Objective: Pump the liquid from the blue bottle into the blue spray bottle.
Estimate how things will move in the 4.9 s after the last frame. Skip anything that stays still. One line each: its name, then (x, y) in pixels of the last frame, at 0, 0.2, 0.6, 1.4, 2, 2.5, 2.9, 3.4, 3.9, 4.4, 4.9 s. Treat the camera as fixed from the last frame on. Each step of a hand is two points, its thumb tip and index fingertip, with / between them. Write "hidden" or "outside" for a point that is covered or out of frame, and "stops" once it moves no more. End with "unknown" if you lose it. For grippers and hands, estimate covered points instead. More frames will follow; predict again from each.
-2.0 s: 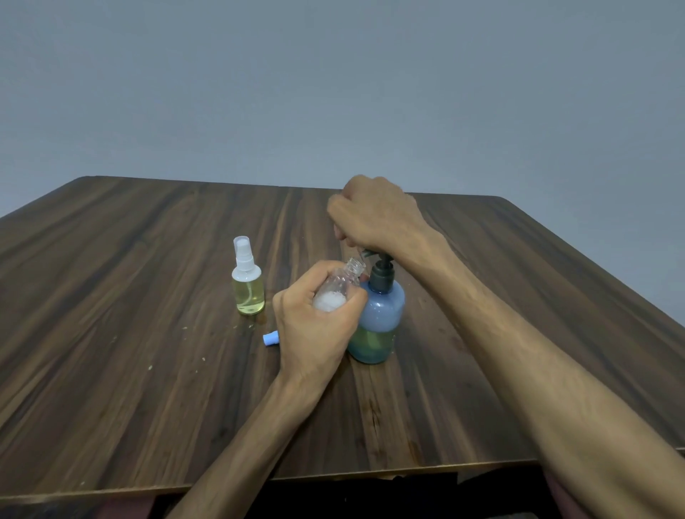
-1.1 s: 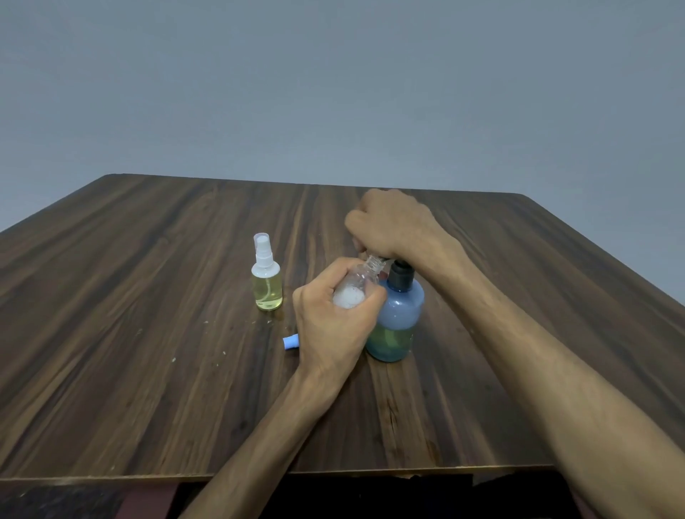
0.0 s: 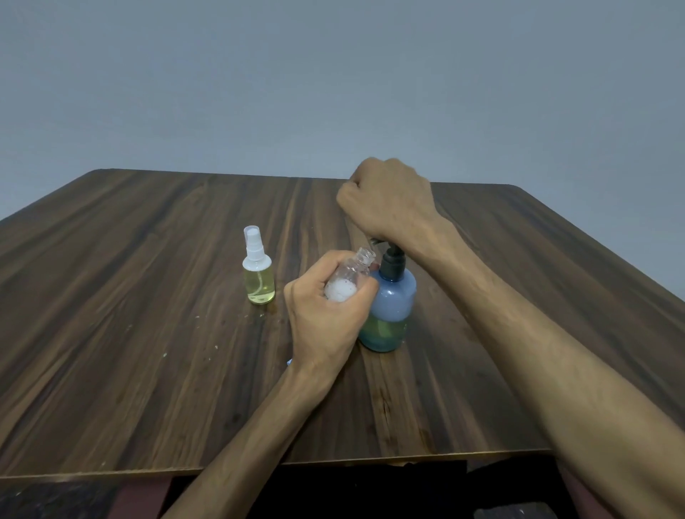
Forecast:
right hand: (359, 195)/(368, 208) (354, 200)/(366, 215) (357, 201)/(367, 217) (355, 207)/(356, 226) (355, 199)/(356, 216) (353, 200)/(356, 217) (350, 208)/(353, 225) (351, 195)/(361, 209) (355, 197)/(366, 207) (358, 199)/(366, 204) (357, 203)/(366, 207)

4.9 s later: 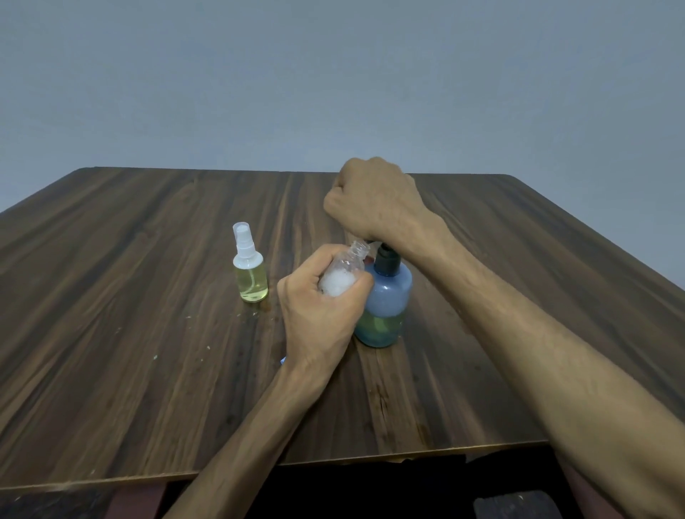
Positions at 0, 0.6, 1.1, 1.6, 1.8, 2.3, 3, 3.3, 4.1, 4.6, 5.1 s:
right hand: (349, 196)/(357, 201) (351, 193)/(357, 198) (351, 194)/(360, 201) (345, 197)/(352, 213) (343, 193)/(341, 210) (340, 197)/(340, 214) (347, 184)/(343, 201) (342, 194)/(341, 213) (341, 193)/(341, 215) (341, 195)/(340, 217) (336, 197)/(334, 220)

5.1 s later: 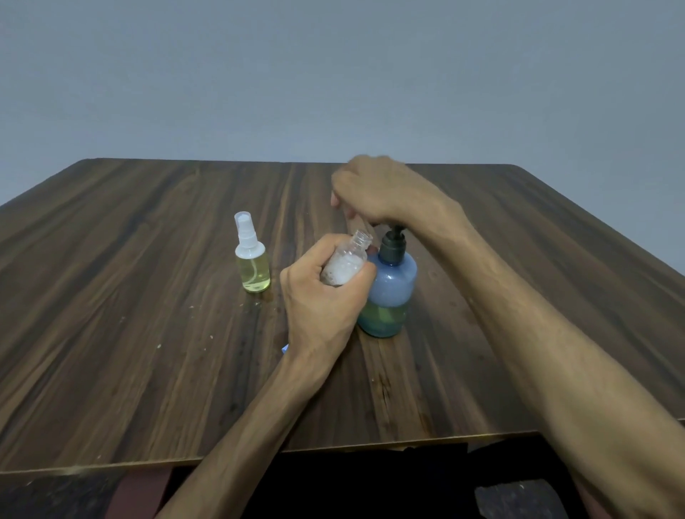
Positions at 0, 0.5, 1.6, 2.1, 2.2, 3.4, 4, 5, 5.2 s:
right hand: (339, 186)/(337, 210) (342, 182)/(338, 207) (342, 191)/(341, 215) (340, 189)/(341, 214) (342, 180)/(349, 210) (342, 176)/(353, 203) (338, 181)/(349, 207) (341, 183)/(356, 210) (339, 188)/(351, 214)

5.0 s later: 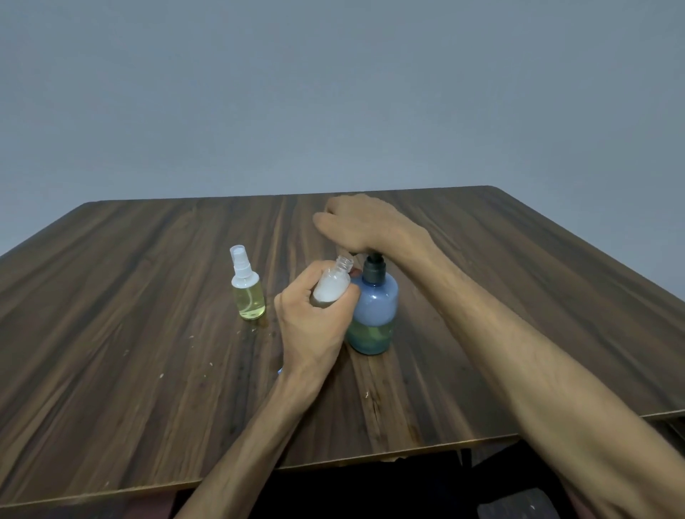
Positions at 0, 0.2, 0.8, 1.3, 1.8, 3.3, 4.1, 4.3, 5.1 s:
right hand: (325, 214)/(340, 237) (324, 219)/(336, 241) (322, 209)/(334, 230) (318, 201)/(324, 223) (320, 204)/(335, 228) (317, 211)/(334, 229) (323, 206)/(338, 226) (321, 208)/(337, 231) (318, 207)/(333, 227)

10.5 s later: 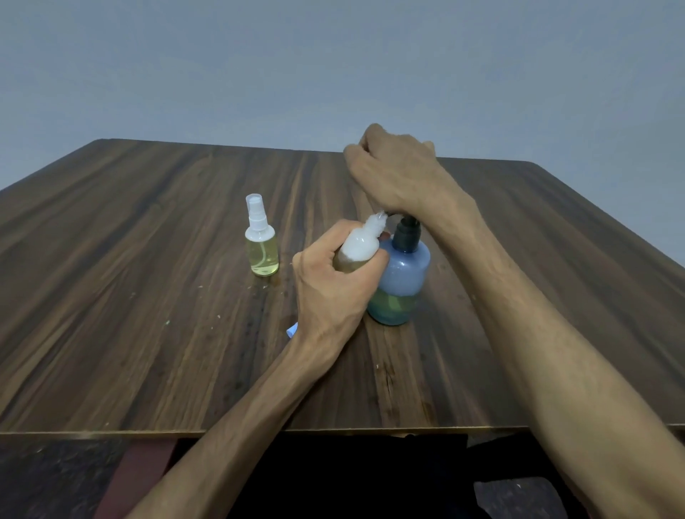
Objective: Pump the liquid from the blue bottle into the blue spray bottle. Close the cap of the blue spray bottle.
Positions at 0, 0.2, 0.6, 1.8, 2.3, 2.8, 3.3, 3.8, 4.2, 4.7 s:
small clear spray bottle: (356, 248) (356, 250) (354, 251) (355, 249) (355, 249) (356, 250) (350, 245) (333, 242) (332, 235) (328, 248)
blue pump bottle: (399, 279) (399, 280) (398, 281) (398, 280) (399, 279) (400, 282) (400, 278) (400, 278) (398, 277) (406, 265)
left hand: (371, 249)/(370, 246) (371, 248)/(369, 243) (368, 250)/(368, 242) (369, 248)/(367, 242) (370, 248)/(370, 242) (371, 248)/(370, 242) (370, 242)/(379, 233) (366, 236)/(361, 240) (342, 239)/(355, 227) (339, 252)/(333, 229)
right hand: (356, 151)/(361, 171) (359, 144)/(363, 165) (352, 151)/(359, 168) (353, 151)/(361, 167) (363, 150)/(369, 172) (362, 147)/(365, 166) (402, 111)/(384, 139) (457, 222)/(441, 209) (375, 308)/(400, 250) (385, 291)/(426, 237)

